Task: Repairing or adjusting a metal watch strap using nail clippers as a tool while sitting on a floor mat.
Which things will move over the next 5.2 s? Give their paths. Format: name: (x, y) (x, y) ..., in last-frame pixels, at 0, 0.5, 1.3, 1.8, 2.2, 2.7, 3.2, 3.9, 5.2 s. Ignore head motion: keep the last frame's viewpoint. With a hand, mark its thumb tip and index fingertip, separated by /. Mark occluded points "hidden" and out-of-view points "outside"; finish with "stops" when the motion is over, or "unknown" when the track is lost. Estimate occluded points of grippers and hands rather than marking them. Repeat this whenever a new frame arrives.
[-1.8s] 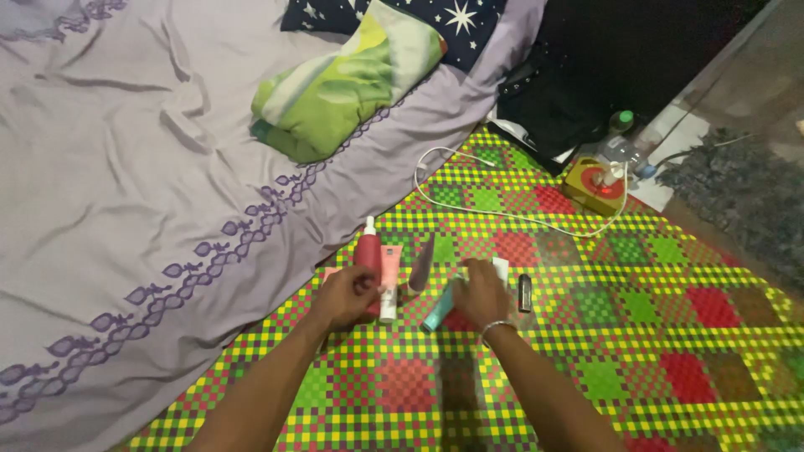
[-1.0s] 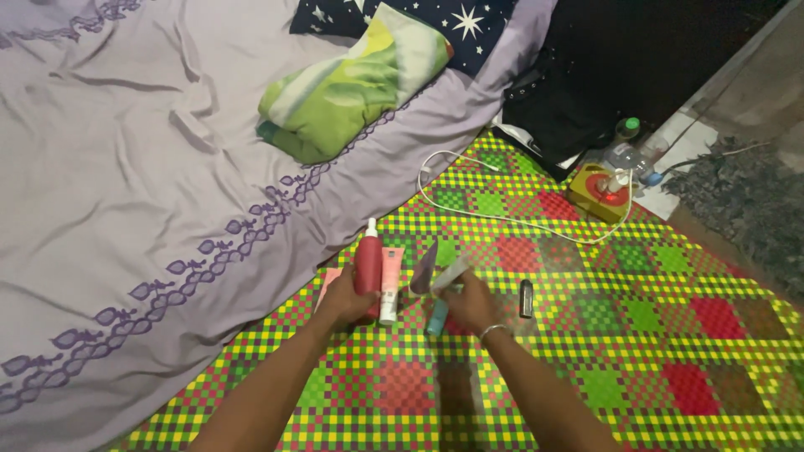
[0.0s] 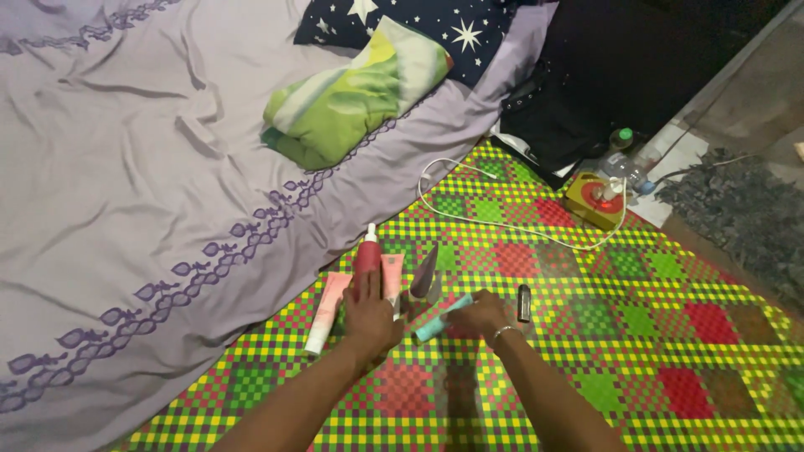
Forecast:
red pump bottle: (368, 261) (368, 261) (368, 261) (368, 261) (368, 261) (368, 261) (368, 261) (368, 261) (392, 276)
pink tube with white cap: (392, 279) (392, 279) (383, 222) (389, 271) (400, 282) (401, 286) (408, 296) stops
pink tube with white cap: (325, 311) (325, 311) (325, 311) (325, 311) (325, 311) (325, 311) (325, 311) (349, 288) (410, 260)
teal tube: (442, 319) (428, 303) (430, 310) (426, 318) stops
small dark lighter-shaped item: (524, 303) (524, 303) (524, 303) (524, 303) (524, 303) (524, 303) (517, 299) (500, 310) (498, 312)
left hand: (405, 321)/(383, 304) (410, 313)/(384, 295) (380, 238)/(382, 252) (405, 288)/(398, 272) (415, 302)/(404, 286) (415, 305)/(402, 280) (402, 318)/(398, 287) (362, 283)/(341, 254) (394, 280)/(389, 248)
right hand: (444, 317)/(460, 306) (423, 317)/(426, 297) (428, 330)/(442, 286) (454, 344)/(464, 304) (462, 344)/(471, 305) (476, 330)/(486, 298) (511, 321)/(528, 292) (495, 327)/(511, 314) (495, 329)/(509, 310)

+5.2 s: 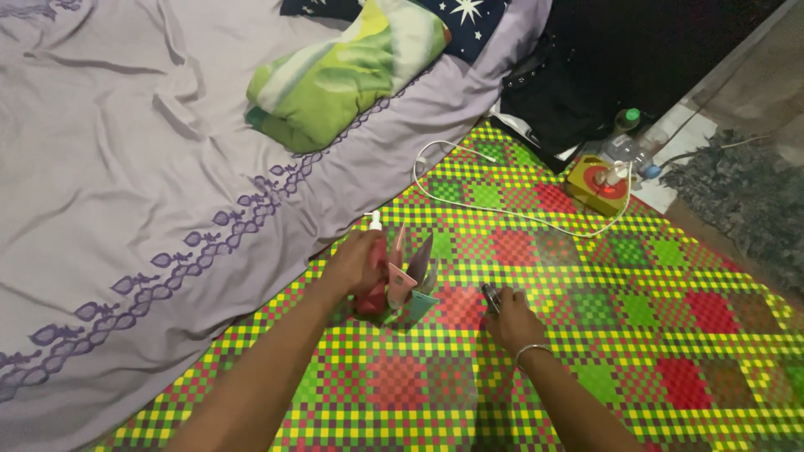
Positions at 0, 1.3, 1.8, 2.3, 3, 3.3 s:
red pump bottle: (373, 267) (372, 267) (391, 264) (397, 256) (372, 265) (364, 272)
pink tube with white cap: (398, 247) (398, 247) (398, 247) (403, 239) (401, 243) (385, 227)
purple tube: (421, 259) (421, 259) (421, 259) (413, 254) (410, 256) (403, 240)
white tube: (430, 277) (430, 277) (435, 271) (423, 265) (418, 254) (416, 249)
teal tube: (418, 306) (418, 306) (423, 299) (418, 283) stops
left hand: (385, 266)/(380, 233) (382, 289)/(374, 243) (388, 295)/(381, 244) (397, 299)/(393, 247) (394, 296)/(386, 275) (389, 290)/(363, 267)
right hand: (489, 315)/(503, 296) (483, 313)/(492, 295) (427, 312)/(440, 252) (397, 307)/(407, 248) (402, 294)/(401, 289) (394, 294)/(411, 260)

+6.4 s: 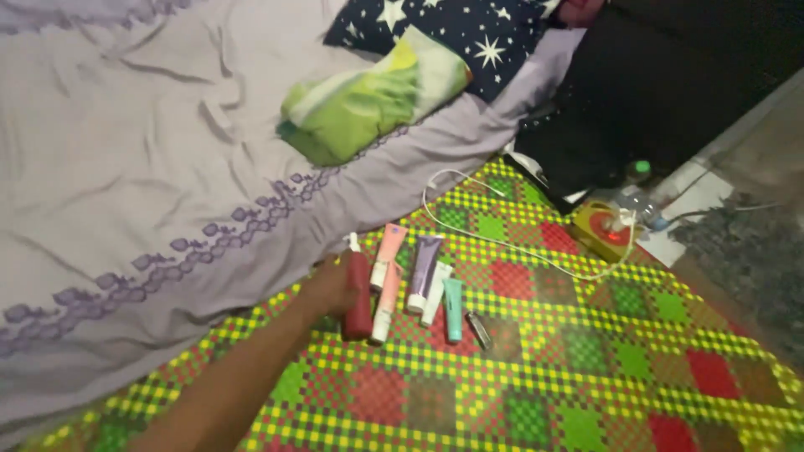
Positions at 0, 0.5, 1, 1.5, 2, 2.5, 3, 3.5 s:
red pump bottle: (356, 291) (375, 314) (366, 309) (375, 299) (373, 293) (341, 351) hidden hidden
pink tube with white cap: (387, 255) (387, 255) (387, 255) (387, 255) (407, 238) (391, 266) hidden hidden
purple tube: (422, 272) (422, 272) (422, 272) (422, 272) (422, 247) (376, 288) hidden hidden
white tube: (435, 294) (435, 294) (435, 294) (435, 294) (432, 245) hidden hidden hidden
teal tube: (454, 309) (454, 309) (454, 309) (466, 308) (428, 275) hidden hidden hidden
left hand: (358, 296)/(357, 271) (373, 309)/(359, 270) (373, 292)/(358, 258) (388, 295)/(370, 256) (395, 282)/(388, 257) (334, 361)/(328, 320) outside outside

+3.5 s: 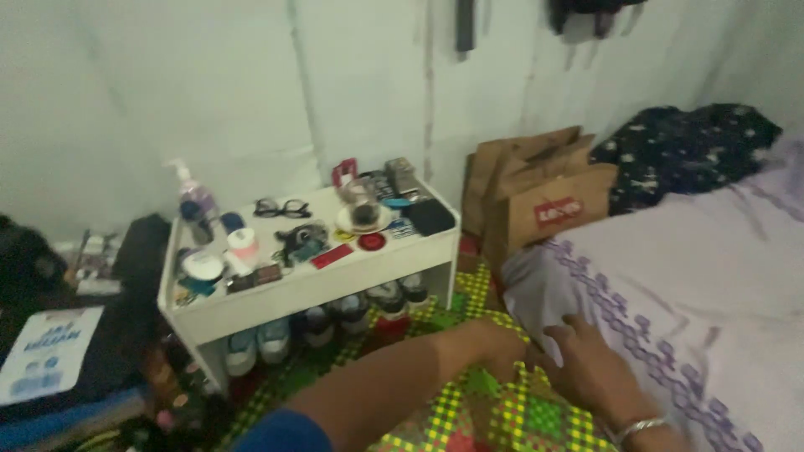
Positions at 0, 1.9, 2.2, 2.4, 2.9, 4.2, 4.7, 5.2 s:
metal nail clippers: hidden hidden hidden hidden (417, 216) outside outside outside
left hand: (512, 384)/(534, 370) outside/(283, 450) unknown
right hand: (543, 361)/(551, 329) (306, 308)/(306, 301) (289, 247)/(302, 239) (301, 255)/(311, 250) (437, 222)/(427, 224) outside outside outside

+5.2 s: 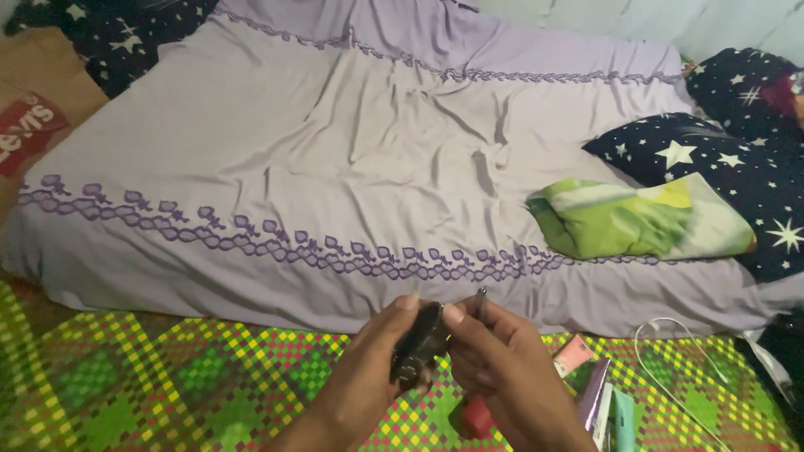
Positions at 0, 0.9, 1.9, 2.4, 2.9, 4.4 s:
metal nail clippers: (481, 305) (483, 314) hidden hidden hidden (545, 370)
metal wristwatch: (418, 344) (431, 363) (407, 340) (414, 351) (405, 351) (407, 332)
left hand: (402, 303)/(437, 316) (432, 327)/(427, 350) (418, 322)/(391, 344) (414, 315)/(404, 343) (390, 314)/(394, 333) (406, 316)/(421, 273)
right hand: (456, 317)/(451, 329) (476, 318)/(486, 352) (433, 362)/(438, 324) (425, 361)/(442, 346) (417, 373)/(447, 356) (595, 310)/(518, 289)

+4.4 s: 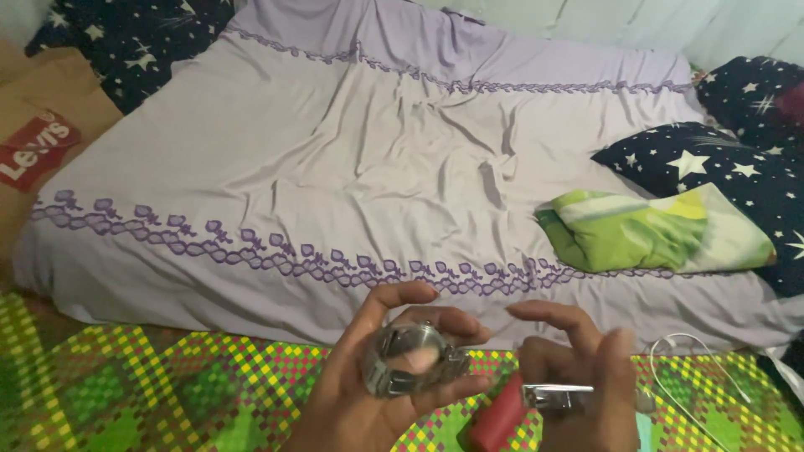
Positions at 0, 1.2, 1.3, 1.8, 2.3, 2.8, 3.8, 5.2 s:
metal nail clippers: (557, 395) (435, 354) (435, 352) (440, 372) (446, 362) (449, 357) (498, 350) (468, 352)
metal wristwatch: (412, 359) (387, 372) (387, 372) (386, 383) (391, 387) (404, 408) (404, 409) (377, 378)
left hand: (411, 343)/(427, 296) (423, 336)/(434, 333) (423, 335)/(435, 329) (430, 350)/(428, 362) (439, 362)/(439, 374) (456, 397)/(452, 381) (442, 361)/(434, 365) (421, 327)/(419, 345)
right hand: (607, 333)/(527, 310) (450, 394)/(450, 368) (445, 392)/(449, 362) (484, 363)/(476, 341) (492, 329)/(486, 305) (459, 356)/(447, 339) (558, 331)/(538, 332) (477, 370)/(482, 327)

